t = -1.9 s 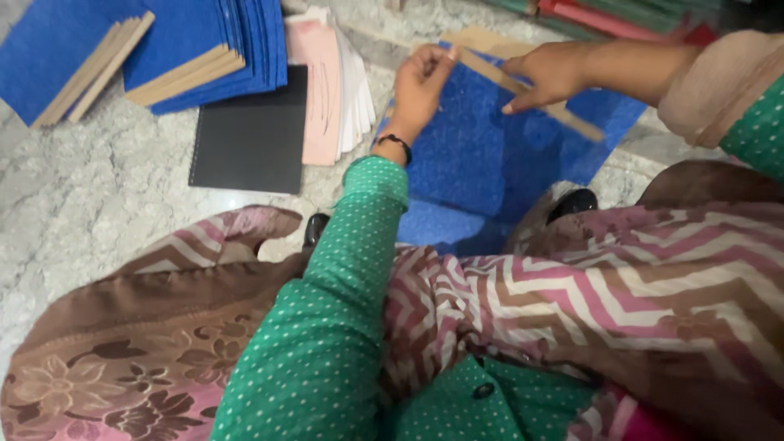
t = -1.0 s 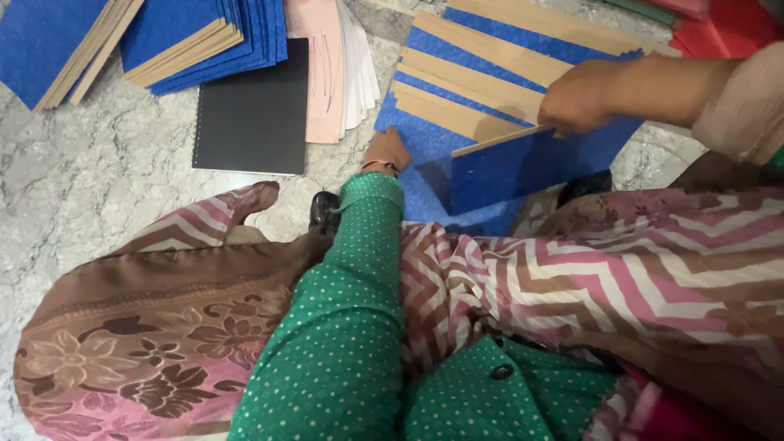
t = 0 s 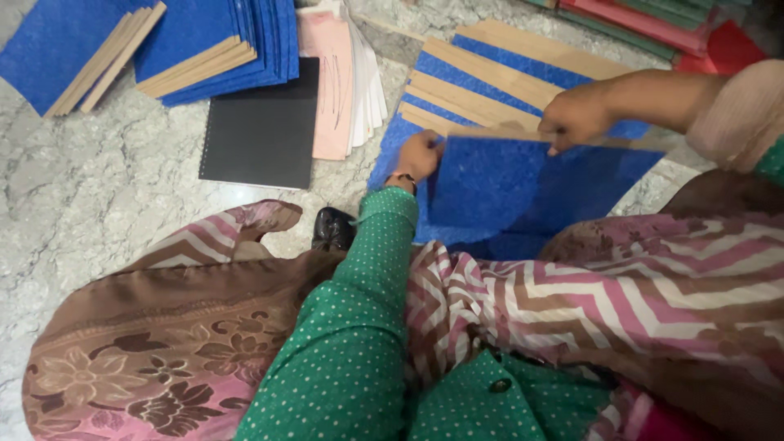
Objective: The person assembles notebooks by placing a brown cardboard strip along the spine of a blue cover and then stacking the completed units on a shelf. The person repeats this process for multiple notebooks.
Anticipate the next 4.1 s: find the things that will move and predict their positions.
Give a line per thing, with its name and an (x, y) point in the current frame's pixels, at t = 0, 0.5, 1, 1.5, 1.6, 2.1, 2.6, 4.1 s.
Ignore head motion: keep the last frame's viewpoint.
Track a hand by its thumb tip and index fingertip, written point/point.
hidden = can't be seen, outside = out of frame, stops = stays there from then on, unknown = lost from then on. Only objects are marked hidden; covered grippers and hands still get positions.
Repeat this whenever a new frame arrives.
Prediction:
blue covers with brown spine strip: (533, 184) (519, 89) (504, 63) (500, 76) (502, 79) (516, 52) (529, 63) (468, 74)
left hand: (446, 144)/(439, 140) (433, 29)/(440, 42) (425, 16)/(448, 16) (398, 29)/(436, 52) (399, 33)/(438, 57) (436, 32)/(446, 42) (450, 54)/(443, 46) (472, 3)/outside
right hand: (554, 156)/(559, 142) (561, 65)/(588, 47) (565, 28)/(581, 2) (558, 43)/(562, 21) (556, 50)/(563, 25) (573, 16)/(580, 2) (563, 38)/(564, 27) (537, 59)/(551, 48)

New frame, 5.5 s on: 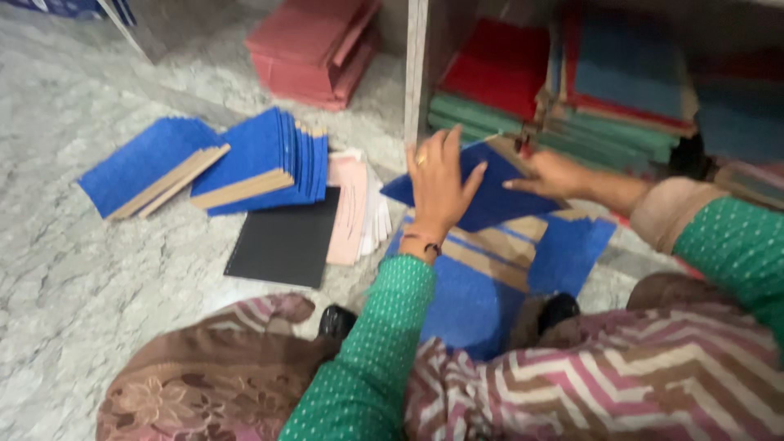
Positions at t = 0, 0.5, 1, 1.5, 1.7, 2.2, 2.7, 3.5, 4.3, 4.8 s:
blue covers with brown spine strip: (480, 186) outside outside outside hidden outside outside outside outside outside
left hand: (482, 166)/(454, 127) (425, 69)/(397, 63) outside outside outside outside outside outside outside outside
right hand: (509, 185)/(518, 178) outside outside outside outside outside outside outside outside outside

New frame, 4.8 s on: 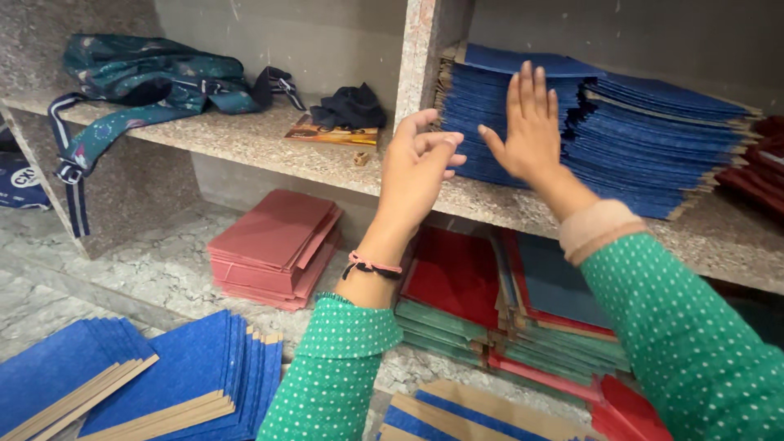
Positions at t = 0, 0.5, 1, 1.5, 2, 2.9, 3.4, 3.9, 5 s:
blue covers with brown spine strip: (527, 61) (510, 60) (539, 61) stops
blue covers with brown spine strip: outside outside outside outside outside outside outside outside (472, 328)
left hand: (449, 140)/(434, 112) (454, 132)/(442, 107) (461, 233)/(449, 190) (451, 369)/(440, 355) outside outside outside/(363, 431) outside (356, 307)/(298, 320)
right hand: (482, 128)/(519, 72) (474, 144)/(494, 85) (457, 337)/(455, 310) (456, 414)/(441, 380) outside/(448, 402) outside/(447, 415) outside/(451, 420) outside/(453, 423) (500, 305)/(495, 295)

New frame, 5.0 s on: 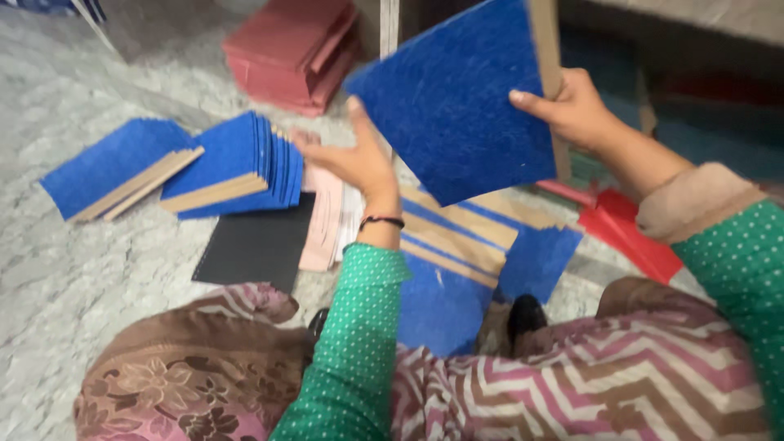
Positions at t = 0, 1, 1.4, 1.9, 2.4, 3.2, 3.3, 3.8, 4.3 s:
blue covers with brown spine strip: (472, 104) outside outside outside outside outside outside outside outside
left hand: (357, 102)/(302, 119) outside outside outside outside outside outside outside outside
right hand: (514, 98)/(511, 91) outside outside outside outside outside outside outside outside

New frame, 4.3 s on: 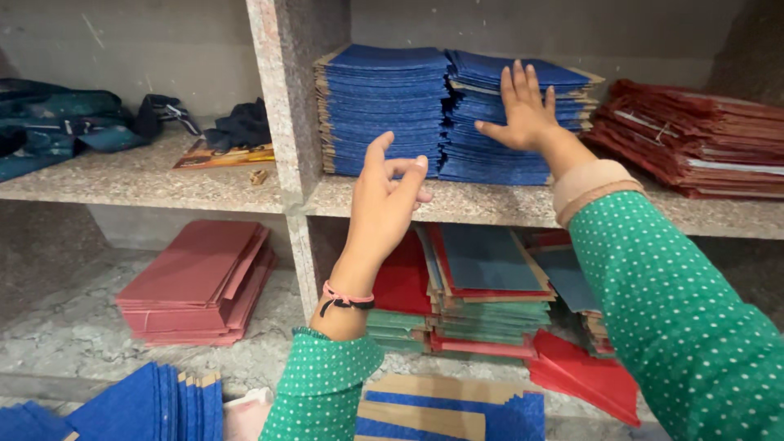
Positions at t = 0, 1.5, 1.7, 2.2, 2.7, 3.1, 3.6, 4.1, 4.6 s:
blue covers with brown spine strip and scuff mark: hidden outside outside outside outside outside outside (376, 395) (391, 390)
left hand: (422, 161)/(391, 133) (376, 358)/(349, 340) (353, 392)/(327, 379) outside outside outside (379, 430)/(376, 432) (359, 347)/(353, 350) (372, 354)/(372, 353)
right hand: (478, 129)/(508, 67) (433, 403)/(399, 375) (424, 429)/(393, 404) outside/(408, 421) outside/(389, 428) outside/(395, 428) (411, 427)/(390, 405) (403, 366)/(417, 345) (418, 363)/(437, 342)

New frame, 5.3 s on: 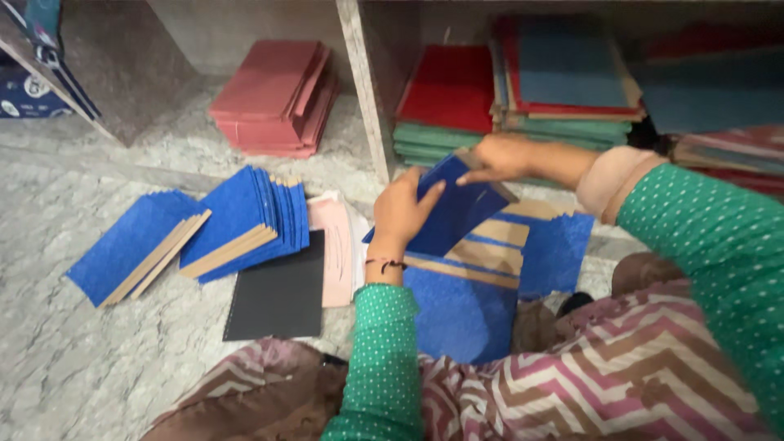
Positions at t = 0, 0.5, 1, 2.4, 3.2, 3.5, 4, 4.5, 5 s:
blue covers with brown spine strip and scuff mark: (451, 208) (457, 205) (402, 123) outside outside outside outside outside outside
left hand: (441, 182)/(429, 176) (443, 185)/(431, 181) (333, 127)/(329, 119) outside outside outside outside outside outside
right hand: (462, 185)/(493, 172) (458, 184)/(466, 170) (494, 54)/(524, 10) outside outside outside outside outside outside

